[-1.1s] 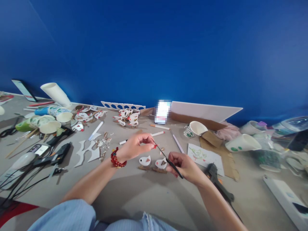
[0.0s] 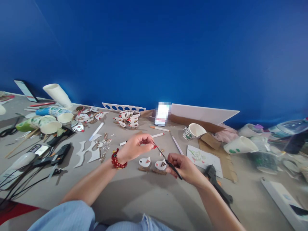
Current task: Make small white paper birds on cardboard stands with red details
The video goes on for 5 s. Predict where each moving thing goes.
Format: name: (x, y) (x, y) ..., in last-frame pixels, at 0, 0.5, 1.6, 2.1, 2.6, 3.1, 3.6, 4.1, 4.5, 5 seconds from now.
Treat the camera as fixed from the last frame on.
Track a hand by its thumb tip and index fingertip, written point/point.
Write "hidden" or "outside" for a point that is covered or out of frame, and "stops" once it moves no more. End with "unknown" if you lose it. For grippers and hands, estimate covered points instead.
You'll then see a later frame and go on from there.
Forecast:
black-handled scissors: (167, 160) (166, 158) (173, 143) (171, 143) (174, 143) (163, 154) (163, 155) (164, 156) (164, 156) (167, 147)
small red paper piece: (155, 146) (154, 146) (161, 151) (159, 154) (161, 151) (154, 144) stops
left hand: (153, 146)/(153, 147) (153, 145)/(153, 146) (157, 151)/(158, 152) (155, 152)/(157, 155) (160, 150)/(159, 153) (153, 144)/(153, 146) (153, 146)/(153, 147) (153, 146)/(153, 148) (154, 146)/(153, 147) (155, 143)/(153, 147)
right hand: (163, 172)/(174, 168) (162, 169)/(175, 166) (162, 152)/(167, 148) (164, 155)/(166, 148) (161, 152)/(168, 146) (161, 163)/(169, 161) (161, 166)/(170, 162) (160, 166)/(170, 161) (160, 166)/(171, 161) (162, 155)/(171, 156)

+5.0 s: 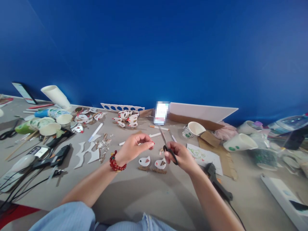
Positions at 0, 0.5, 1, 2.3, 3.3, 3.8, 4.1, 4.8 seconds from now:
black-handled scissors: (166, 146) (175, 143) (175, 143) (160, 155) (160, 155) (163, 152) (173, 153) (175, 165)
small red paper piece: (154, 144) (161, 151) (161, 152) (154, 141) (155, 140) (155, 140) (152, 139) (142, 156)
left hand: (154, 143)/(152, 147) (161, 150)/(158, 155) (159, 152)/(158, 154) (153, 142)/(153, 145) (153, 142)/(153, 145) (154, 140)/(153, 144) (152, 138)/(151, 140) (141, 155)/(139, 157)
right hand: (161, 154)/(170, 155) (162, 151)/(167, 146) (161, 152)/(167, 146) (154, 161)/(162, 163) (155, 160)/(161, 163) (156, 155)/(164, 160) (169, 157)/(176, 158) (176, 172)/(178, 171)

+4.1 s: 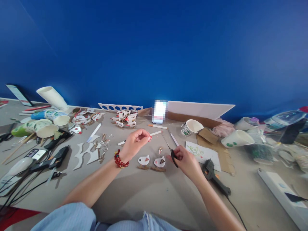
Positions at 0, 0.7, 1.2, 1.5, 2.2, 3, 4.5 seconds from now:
black-handled scissors: (171, 151) (173, 162) (174, 166) stops
small red paper piece: (151, 137) (141, 155) (144, 156) (145, 154) (149, 155) (152, 158) (152, 161)
black hot glue gun: (212, 175) (212, 175) (212, 175) (205, 171) (179, 156) (171, 156) (172, 159)
left hand: (150, 137)/(149, 139) (140, 153)/(138, 156) (144, 156)/(142, 158) (145, 154)/(143, 156) (144, 156)/(148, 159) (146, 159)/(147, 164) (144, 161)/(148, 166)
right hand: (168, 155)/(175, 155) (175, 170)/(177, 168) (215, 181)/(214, 173) unknown

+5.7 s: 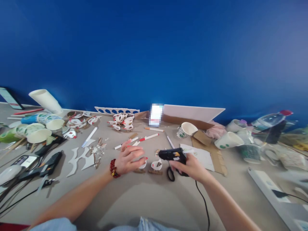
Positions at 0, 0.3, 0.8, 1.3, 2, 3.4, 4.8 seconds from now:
small red paper piece: (147, 158) (144, 153) (140, 153) (143, 155) (144, 155) (153, 151) (153, 151)
black hot glue gun: (175, 156) (191, 153) (193, 163) (195, 166) stops
white paper bird on cardboard stand: (156, 167) (156, 167) (156, 167) (156, 167) (159, 166) (160, 151) (159, 152)
left hand: (141, 158)/(145, 161) (141, 152)/(143, 153) (139, 152)/(139, 153) (141, 154)/(141, 155) (143, 154)/(142, 155) (154, 150)/(149, 153) (154, 150)/(149, 152)
right hand: (171, 160)/(174, 166) (190, 156)/(192, 154) (198, 169)/(196, 163) (162, 166)/(159, 162) (161, 165)/(160, 160) (159, 149)/(160, 147) (159, 150)/(159, 147)

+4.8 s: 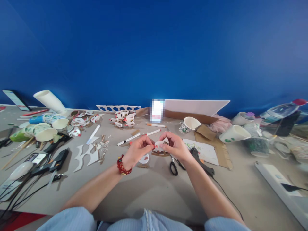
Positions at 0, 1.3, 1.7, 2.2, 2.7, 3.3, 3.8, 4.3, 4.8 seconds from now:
small red paper piece: (154, 146) (154, 146) (154, 146) (154, 140) (152, 141) (152, 143) hidden hidden hidden
white paper bird on cardboard stand: (161, 147) (160, 147) (160, 147) (159, 142) (157, 144) (155, 146) (154, 144) (154, 144) (155, 142)
left hand: (156, 145)/(151, 148) (155, 145)/(154, 145) (156, 146)/(154, 145) (147, 137)/(149, 139) (151, 140)/(151, 141) (152, 142)/(153, 143) (151, 140)/(151, 141) (151, 140)/(151, 141) (151, 140)/(151, 139)
right hand: (161, 145)/(161, 142) (160, 145)/(161, 142) (160, 146)/(160, 143) (160, 140)/(162, 138) (158, 141)/(159, 139) (156, 143)/(156, 141) (159, 140)/(159, 140) (157, 141)/(157, 141) (160, 138)/(161, 140)

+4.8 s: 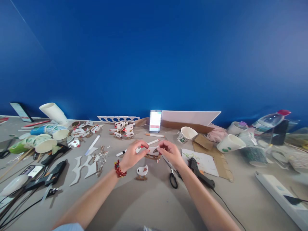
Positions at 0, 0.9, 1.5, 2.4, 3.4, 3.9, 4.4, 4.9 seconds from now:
left hand: (149, 149)/(149, 148) (149, 151)/(149, 151) (151, 154)/(152, 154) stops
right hand: (158, 148)/(159, 149) (158, 149)/(158, 149) (154, 153)/(155, 154) (154, 154)/(155, 155) (156, 156)/(156, 156) stops

